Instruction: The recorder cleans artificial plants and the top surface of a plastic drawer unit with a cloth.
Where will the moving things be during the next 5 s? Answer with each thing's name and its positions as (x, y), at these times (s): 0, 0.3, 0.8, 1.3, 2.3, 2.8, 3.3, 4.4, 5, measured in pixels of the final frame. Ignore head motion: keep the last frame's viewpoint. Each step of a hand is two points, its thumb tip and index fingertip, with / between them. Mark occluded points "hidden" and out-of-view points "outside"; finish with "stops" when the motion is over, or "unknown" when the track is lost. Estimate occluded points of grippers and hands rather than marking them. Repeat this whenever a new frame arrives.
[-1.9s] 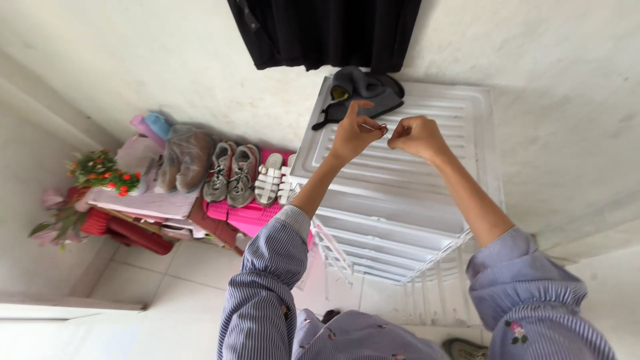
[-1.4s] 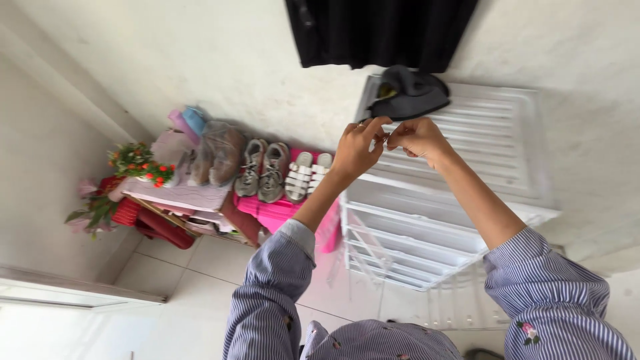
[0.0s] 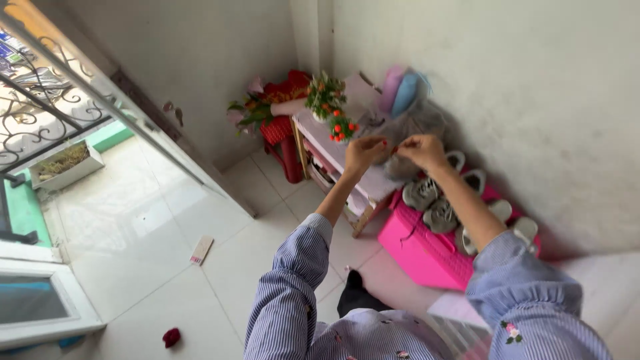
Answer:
small dark red hair tie: (392, 151) (374, 139) (358, 153) (369, 153) (360, 116) stops
left hand: (381, 145)/(382, 139) (367, 139)/(370, 135) (352, 159)/(354, 157) (352, 166)/(353, 166) (561, 181)/(563, 162) outside outside outside outside
right hand: (399, 150)/(400, 148) (379, 142)/(381, 140) (360, 158)/(361, 156) (370, 160)/(370, 158) (612, 185)/outside outside outside outside outside

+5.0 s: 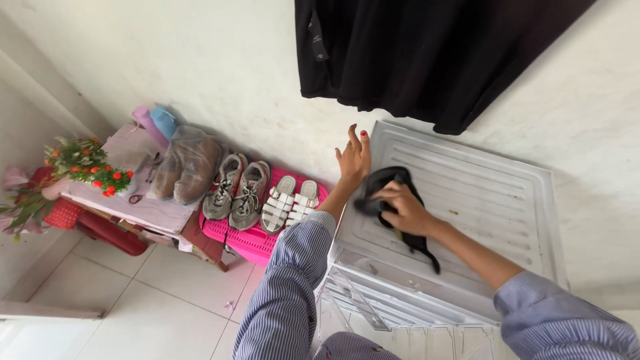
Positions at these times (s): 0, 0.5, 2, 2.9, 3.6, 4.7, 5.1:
dark gray and yellow cloth: (394, 200) (420, 154) (460, 165) (544, 172) (558, 185) (539, 243) (516, 188)
left hand: (365, 134)/(353, 123) (380, 157)/(358, 140) (368, 146)/(349, 132) (366, 144)/(346, 130) (365, 139)/(343, 124) (367, 138)/(343, 120) (363, 141)/(338, 124)
right hand: (387, 212)/(377, 199) (394, 154)/(404, 150) (442, 152)/(442, 153) (506, 167)/(517, 161) (555, 171)/(549, 165) (533, 238)/(529, 220) (507, 174)/(514, 168)

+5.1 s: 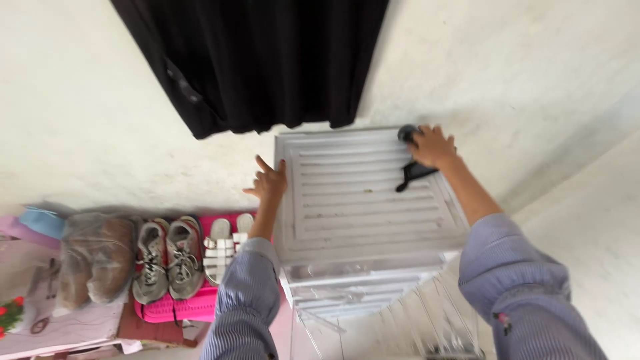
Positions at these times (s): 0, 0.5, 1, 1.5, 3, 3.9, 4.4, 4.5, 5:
dark gray and yellow cloth: (419, 157) (362, 143) (326, 155) (349, 158) (379, 141) (439, 154) (447, 142) (435, 154) (455, 146)
left hand: (283, 162)/(253, 155) (285, 159)/(259, 157) (282, 154)/(265, 157) (294, 154)/(265, 155) (287, 153)/(264, 154) (285, 153)/(260, 154) stops
right hand: (411, 147)/(415, 139) (332, 153)/(337, 144) (302, 175)/(311, 175) (324, 144)/(332, 150) (366, 153)/(352, 151) (422, 153)/(412, 146) (430, 132)/(419, 128) (425, 145)/(413, 142) (440, 133)/(431, 125)

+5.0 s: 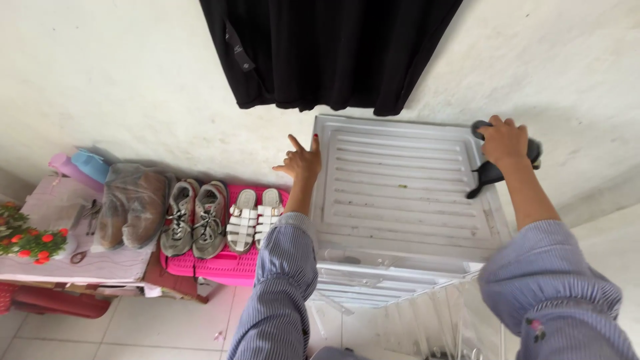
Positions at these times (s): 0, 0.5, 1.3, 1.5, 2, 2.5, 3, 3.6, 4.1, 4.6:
dark gray and yellow cloth: (503, 160) (491, 188) (493, 188) (516, 215) (467, 171) (380, 150) (463, 155) (362, 140) (362, 137) (362, 155)
left hand: (316, 137)/(289, 134) (314, 136)/(288, 134) (317, 140)/(290, 138) (317, 139)/(290, 136) (314, 138)/(290, 138) (316, 137)/(290, 137) (318, 136)/(294, 137) (320, 137)/(298, 140) stops
right hand: (489, 143)/(480, 133) (487, 174)/(474, 164) (489, 169)/(480, 160) (504, 193)/(489, 192) (449, 157)/(469, 143) (351, 139)/(357, 131) (431, 134)/(437, 126) (343, 122)/(340, 121) (337, 122)/(336, 119) (344, 159)/(340, 159)

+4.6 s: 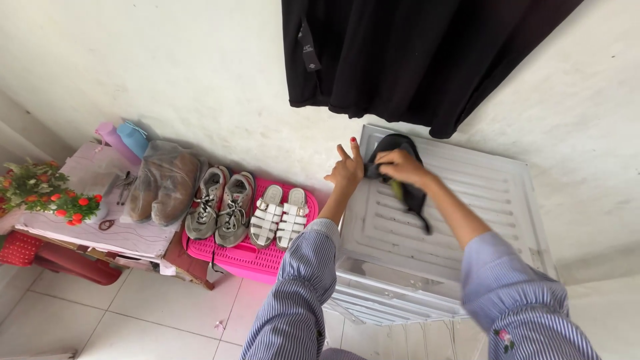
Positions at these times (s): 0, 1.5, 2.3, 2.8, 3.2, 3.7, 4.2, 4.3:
dark gray and yellow cloth: (400, 170) (407, 152) (502, 198) (449, 175) (415, 184) (453, 201) (511, 233) (522, 234)
left hand: (355, 141)/(337, 144) (358, 142)/(339, 143) (360, 139)/(336, 132) stops
right hand: (381, 171)/(377, 170) (375, 131)/(377, 122) (493, 165)/(496, 152) (410, 162)/(427, 144) (383, 188)/(383, 165) (415, 188)/(429, 171) (480, 212)/(496, 197) (479, 218)/(495, 202)

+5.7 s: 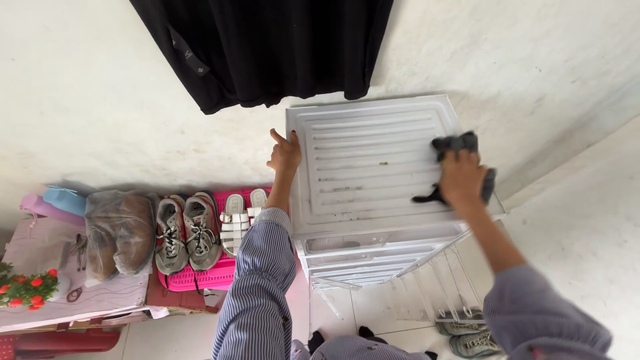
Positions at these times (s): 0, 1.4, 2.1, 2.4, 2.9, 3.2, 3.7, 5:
dark gray and yellow cloth: (460, 170) (381, 171) (334, 166) (363, 160) (347, 156) (342, 152) (374, 136) (324, 141)
right hand: (442, 171)/(446, 156) (350, 169)/(366, 168) (324, 139)/(323, 144) (341, 159)/(342, 158) (326, 144)/(325, 140) (335, 139)/(335, 139) (362, 111)/(364, 115) (306, 138)/(306, 126)

